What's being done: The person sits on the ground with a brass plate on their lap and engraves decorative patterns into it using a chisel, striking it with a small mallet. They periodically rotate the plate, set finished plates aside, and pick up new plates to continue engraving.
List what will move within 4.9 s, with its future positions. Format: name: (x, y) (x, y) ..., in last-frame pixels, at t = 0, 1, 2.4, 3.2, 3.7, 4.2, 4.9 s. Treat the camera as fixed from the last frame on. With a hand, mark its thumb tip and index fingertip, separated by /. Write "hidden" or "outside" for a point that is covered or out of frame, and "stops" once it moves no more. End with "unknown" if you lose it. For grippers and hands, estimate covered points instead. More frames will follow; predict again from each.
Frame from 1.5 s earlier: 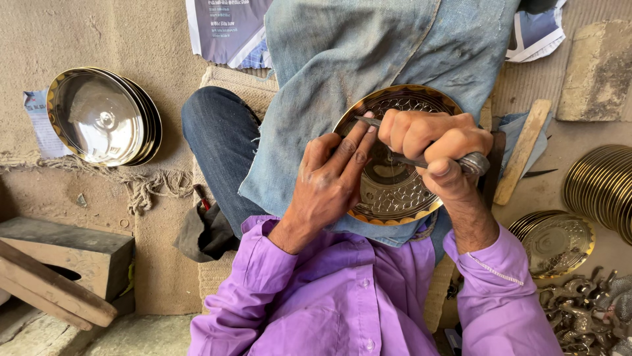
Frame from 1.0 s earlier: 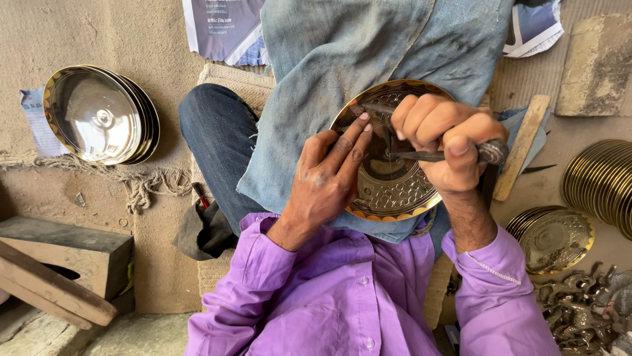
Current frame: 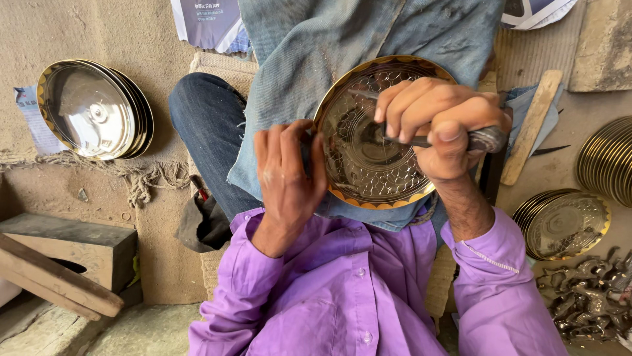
metal divider compass: (439, 131) (468, 53) (558, 94) outside outside outside (603, 114)
engraved brass plate: (387, 133) (392, 89) (428, 57) outside outside stops
shiny brass plate: (87, 110) (87, 110) (57, 64) (74, 81) (70, 46) (450, 50) (495, 13)
left hand: (311, 129)/(303, 116) (323, 39)/(320, 28) (111, 91)/(135, 105) (104, 112)/(107, 120) (84, 119)/(85, 126) (351, 51)/(329, 70) (376, 34)/outside
right hand: (440, 114)/(428, 111) (502, 4)/(495, 17) (514, 86)/(530, 81) outside outside outside (570, 145)/(597, 88)

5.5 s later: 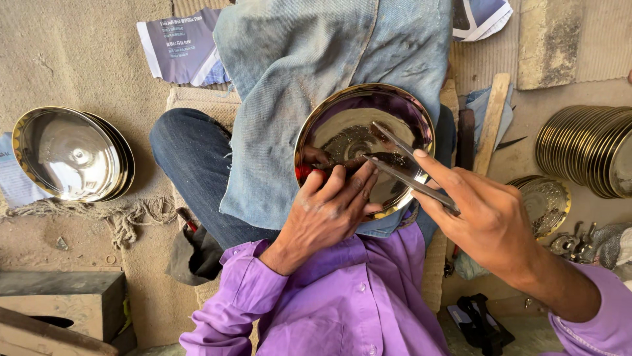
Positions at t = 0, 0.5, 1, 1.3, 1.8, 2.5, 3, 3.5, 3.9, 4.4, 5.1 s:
metal divider compass: (415, 171) (411, 174) (407, 173) (408, 174) (406, 176) (370, 132) (374, 116) (377, 119) (395, 133) (405, 135) (407, 141)
left hand: (378, 207)/(373, 169) (375, 206)/(372, 170) (375, 204)/(369, 167) (375, 203)/(371, 168) (375, 202)/(369, 168) (293, 139)/(287, 116) (299, 154)/(295, 138) (314, 106)/(312, 102) (310, 176)/(293, 184) (310, 187)/(299, 203) (308, 174)/(290, 185)
right hand: (418, 195)/(421, 151) (416, 197)/(413, 154) (415, 196)/(410, 157) (415, 199)/(411, 159) (415, 202)/(408, 160) (395, 130)/(354, 116) (398, 145)/(363, 95) (406, 125)/(366, 101) (397, 173)/(393, 106) (395, 175)/(406, 107) (391, 173)/(409, 108)

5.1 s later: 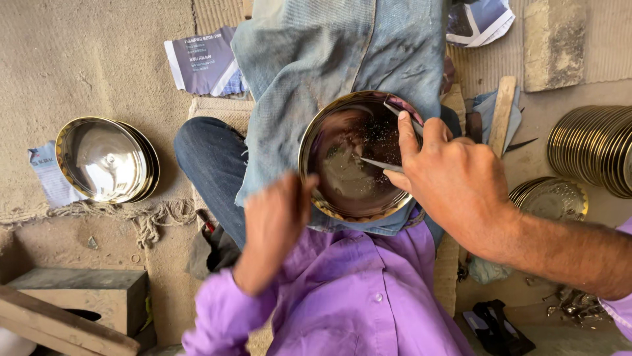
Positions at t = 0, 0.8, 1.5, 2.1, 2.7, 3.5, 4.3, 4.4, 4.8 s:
metal divider compass: (407, 144) (401, 149) (446, 186) (399, 183) (393, 186) (461, 209) (415, 162) stops
shiny brass plate: (364, 156) (363, 165) (212, 129) (166, 60) stops
shiny brass plate: (101, 159) (101, 159) (101, 159) (101, 159) (112, 163) (362, 167) (373, 145) stops
left hand: (314, 178)/(297, 188) (325, 127)/(324, 120) (188, 185)/(199, 187) (141, 92)/(159, 94) (149, 168)/(159, 159) (304, 179)/(310, 187) (374, 194)/(371, 166) stops
right hand: (393, 176)/(407, 114) (394, 182)/(403, 121) (414, 198)/(455, 145) (372, 196)/(415, 156) (366, 198)/(407, 157) (436, 223)/(484, 172) (420, 185)/(413, 146) (420, 186)/(411, 147) (416, 186)/(406, 145)

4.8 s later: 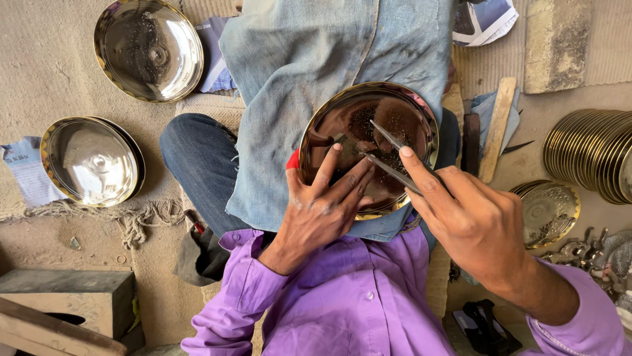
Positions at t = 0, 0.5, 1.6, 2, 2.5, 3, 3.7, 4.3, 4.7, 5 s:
metal divider compass: (408, 167) (407, 167) (406, 170) (405, 151) (371, 132) (393, 131) (398, 135) (398, 143) (403, 148) (400, 149)
shiny brass plate: (369, 150) (370, 150) (370, 150) (366, 150) (368, 151) (363, 154) (360, 155) (361, 160) (363, 164) (362, 166)
left hand: (370, 198)/(369, 167) (370, 197)/(371, 165) (370, 196)/(371, 168) (364, 198)/(364, 173) (305, 131)/(301, 127) (313, 126)/(303, 123) (320, 106)/(314, 98) (326, 122)/(319, 105) (311, 155)/(294, 155) (316, 132)/(313, 128)
right hand: (412, 194)/(404, 151) (413, 193)/(402, 153) (414, 192)/(400, 159) (408, 175)/(389, 127) (389, 129)/(348, 103) (394, 172)/(388, 103) (392, 175)/(396, 104) (391, 182)/(399, 113) (387, 184)/(402, 119) (389, 185)/(402, 119)

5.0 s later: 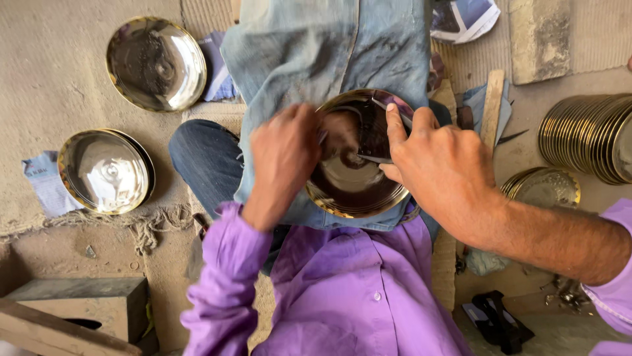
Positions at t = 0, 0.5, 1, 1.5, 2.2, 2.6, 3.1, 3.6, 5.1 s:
metal divider compass: (398, 135) (398, 139) (405, 149) (393, 177) (381, 182) (381, 184) (446, 187) (427, 175) (406, 158)
shiny brass plate: (363, 153) (364, 158) (357, 160) (135, 77) (156, 63) stops
shiny brass plate: (104, 171) (104, 171) (104, 171) (104, 171) (102, 171) (119, 179) (255, 148) (371, 144) (369, 143)
left hand: (318, 126)/(315, 123) (325, 114)/(318, 108) (304, 186)/(303, 199) (146, 109)/(154, 110) (126, 168)/(151, 165) (146, 190)/(146, 179) (224, 204)/(231, 202) (314, 133)/(307, 112) (380, 192)/(375, 160)
right hand: (390, 172)/(398, 107) (391, 174)/(396, 111) (392, 180)/(409, 121) (366, 190)/(404, 144) (357, 193)/(395, 150) (356, 194)/(395, 151) (421, 204)/(467, 152) (421, 189)/(439, 148) (411, 180)/(403, 143)

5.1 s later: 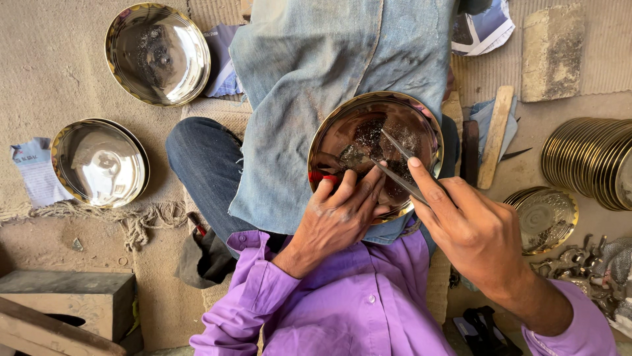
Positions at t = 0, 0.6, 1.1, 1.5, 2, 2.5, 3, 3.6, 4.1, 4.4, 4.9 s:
metal divider compass: (413, 176) (412, 176) (411, 177) (410, 175) (371, 145) (406, 140) (408, 145) (407, 149) (407, 153) (408, 154) (413, 160)
shiny brass plate: (375, 157) (376, 157) (375, 158) (375, 159) (374, 162) (371, 161) (372, 164) (372, 169) stops
left hand: (381, 206)/(379, 173) (382, 206)/(379, 172) (380, 207)/(379, 173) (381, 206)/(378, 175) (320, 135)/(315, 122) (315, 188)/(305, 197) (314, 170)/(305, 183) (313, 179)/(306, 188) (324, 145)/(318, 143) (319, 184)/(299, 195) (321, 206)/(309, 217)
right hand: (417, 198)/(411, 160) (417, 202)/(410, 163) (416, 205)/(408, 166) (416, 203)/(404, 159) (383, 144)/(347, 124) (407, 181)/(402, 111) (404, 184)/(405, 114) (402, 190)/(405, 122) (402, 192)/(405, 125) (402, 191)/(407, 127) (400, 192)/(414, 126)

